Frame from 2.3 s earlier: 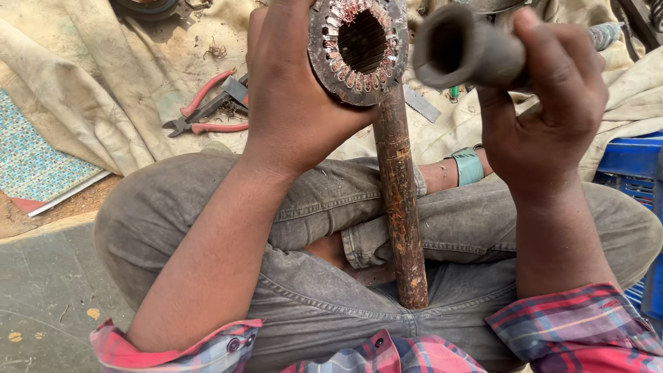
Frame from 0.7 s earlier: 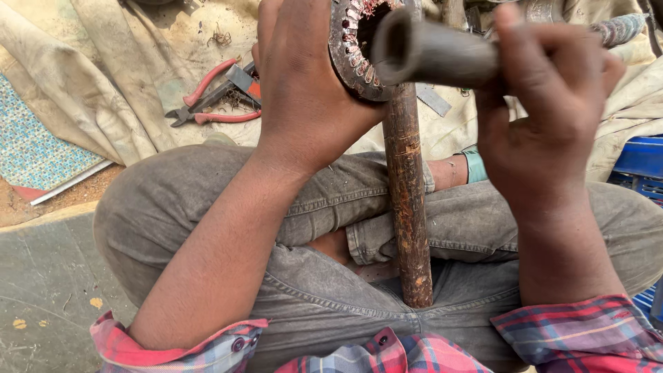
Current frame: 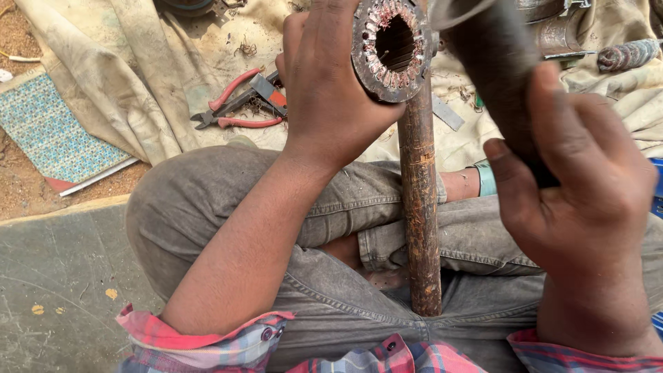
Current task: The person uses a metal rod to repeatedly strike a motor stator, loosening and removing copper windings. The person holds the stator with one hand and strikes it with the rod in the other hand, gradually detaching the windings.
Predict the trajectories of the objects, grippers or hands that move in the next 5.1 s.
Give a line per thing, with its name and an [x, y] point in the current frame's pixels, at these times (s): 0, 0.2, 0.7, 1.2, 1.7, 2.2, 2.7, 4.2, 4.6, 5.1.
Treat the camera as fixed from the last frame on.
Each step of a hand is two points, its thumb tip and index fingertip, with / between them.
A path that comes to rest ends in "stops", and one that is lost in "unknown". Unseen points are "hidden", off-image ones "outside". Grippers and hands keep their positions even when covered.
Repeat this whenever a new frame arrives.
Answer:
round motor stator with copper windings: [390, 48] [385, 41] [388, 47] [391, 48] [391, 49] [397, 57] [402, 50] [395, 33] [373, 16] [361, 19]
dark metal pipe with flared end: [518, 109] [470, 106] [501, 107] [500, 101] [511, 91] [490, 95] [488, 103] [540, 93] [472, 102] [481, 118]
left hand: [410, 82]/outside [417, 80]/outside [414, 80]/outside [421, 79]/outside [420, 89]/outside [427, 98]/[388, 6] [428, 80]/outside [419, 61]/outside [405, 48]/outside [393, 55]/outside
right hand: [483, 137]/[518, 74] [458, 155]/[482, 77] [460, 141]/[532, 66] [452, 150]/[522, 64] [459, 117]/[528, 48] [470, 125]/[529, 51] [483, 136]/[553, 56] [477, 120]/[573, 49] [452, 135]/[501, 66] [449, 138]/[512, 72]

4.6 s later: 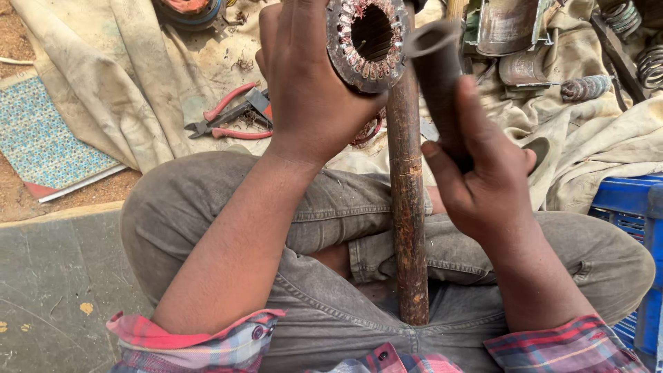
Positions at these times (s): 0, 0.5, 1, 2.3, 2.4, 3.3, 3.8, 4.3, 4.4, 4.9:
round motor stator with copper windings: [366, 39] [357, 42] [372, 54] [385, 59] [385, 63] [402, 73] [411, 82] [386, 59] [382, 57] [386, 63]
dark metal pipe with flared end: [453, 119] [461, 132] [455, 130] [475, 135] [519, 139] [457, 132] [479, 121] [503, 110] [466, 119] [440, 133]
left hand: [393, 69]/outside [382, 75]/outside [394, 82]/outside [399, 104]/[366, 8] [401, 98]/[365, 9] [413, 96]/outside [415, 101]/[407, 8] [415, 93]/[368, 13] [408, 99]/[360, 15] [408, 95]/[376, 9]
right hand: [435, 149]/[477, 88] [433, 150]/[487, 91] [428, 159]/[465, 95] [445, 163]/[478, 84] [453, 150]/[507, 75] [458, 160]/[501, 83] [464, 147]/[505, 62] [469, 136]/[525, 52] [457, 144]/[513, 62] [431, 168]/[454, 88]

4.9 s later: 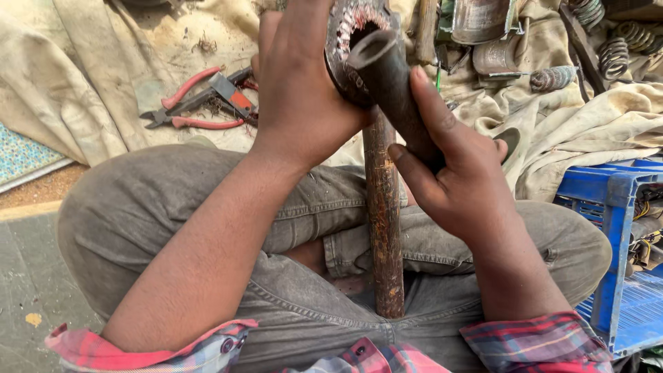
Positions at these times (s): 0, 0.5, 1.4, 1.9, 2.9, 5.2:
round motor stator with copper windings: [355, 50] [366, 62] [244, 22] [239, 37] [224, 27] [224, 27]
dark metal pipe with flared end: [412, 124] [426, 109] [541, 117] [502, 137] [575, 160] outside
flat grey metal blade: [406, 122] [406, 122] [406, 122] [406, 122] [393, 109] hidden
left hand: [380, 84]/outside [387, 96]/outside [254, 2]/outside [218, 47]/outside [439, 137]/[446, 138] unknown
right hand: [404, 160]/[426, 78] [411, 149]/[444, 79] [506, 136]/[573, 59] [494, 141]/[524, 71] [620, 135]/[569, 135] [476, 13]/outside

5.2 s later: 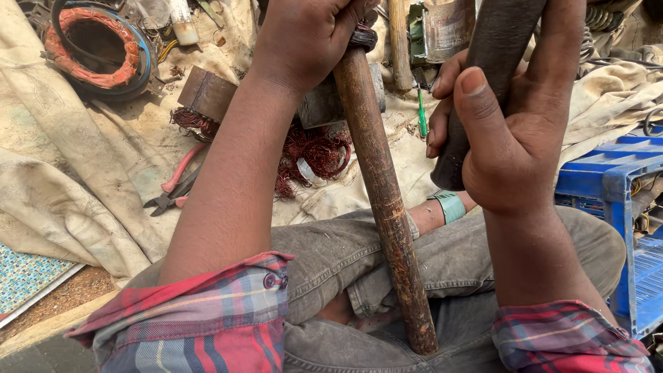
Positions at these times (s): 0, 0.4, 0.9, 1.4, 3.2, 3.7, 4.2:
dark metal pipe with flared end: [492, 57] [408, 18] [406, 35] [584, 15] outside [459, 42] [398, 130]
right hand: [455, 83]/outside [404, 98]/outside [416, 83]/outside [535, 56]/outside [560, 27]/outside [437, 82]/[440, 67] [392, 140]/[413, 118]

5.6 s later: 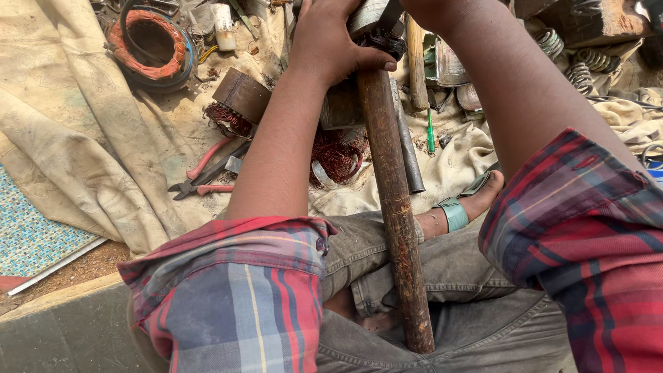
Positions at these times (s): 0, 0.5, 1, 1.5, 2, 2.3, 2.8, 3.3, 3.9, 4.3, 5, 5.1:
dark metal pipe with flared end: [406, 135] [406, 135] [395, 129] [415, 127] [453, 98] [468, 98] [441, 64] [574, 62] [447, 60] [450, 39] [422, 157] [405, 158]
flat grey metal blade: hidden [400, 52] [403, 38] [407, 24] [368, 24] [377, 22] [380, 26] [400, 22] [394, 19] [391, 17] [363, 31] [336, 24]
left hand: [400, 63]/outside [387, 49]/[391, 34] [437, 16]/[433, 3] [392, 36]/[392, 23] [367, 37]/[370, 20] [371, 35]/[369, 20] [380, 32]/[377, 18] [385, 33]/[384, 19] [384, 32]/[383, 16] [384, 28]/[382, 12] [351, 38]/[356, 27] [341, 35]/[347, 18]

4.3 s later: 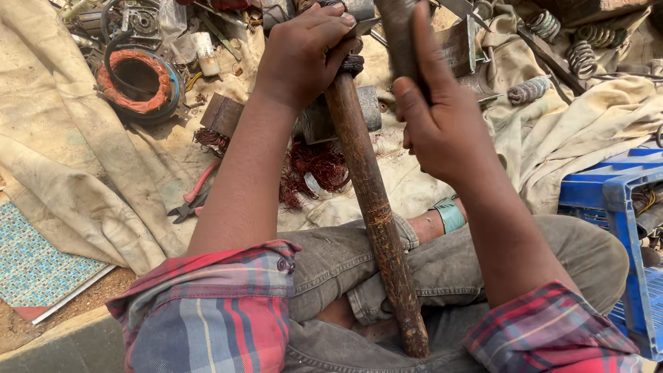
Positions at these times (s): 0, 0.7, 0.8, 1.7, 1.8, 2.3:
dark metal pipe with flared end: [406, 52] [410, 161] [394, 163] [464, 105] [466, 101] [404, 145]
flat grey metal blade: [363, 27] [337, 43] [308, 39] [338, 36] [349, 35] [341, 46]
left hand: [357, 38]/[353, 22] [326, 51]/[328, 40] [315, 49]/[318, 33] [339, 48]/[337, 35] [341, 51]/[340, 37] [335, 49]/[333, 43]
right hand: [449, 68]/outside [392, 184]/[395, 174] [381, 198]/[382, 182] [437, 128]/[477, 81] [437, 127]/[494, 70] [385, 165]/[418, 109]

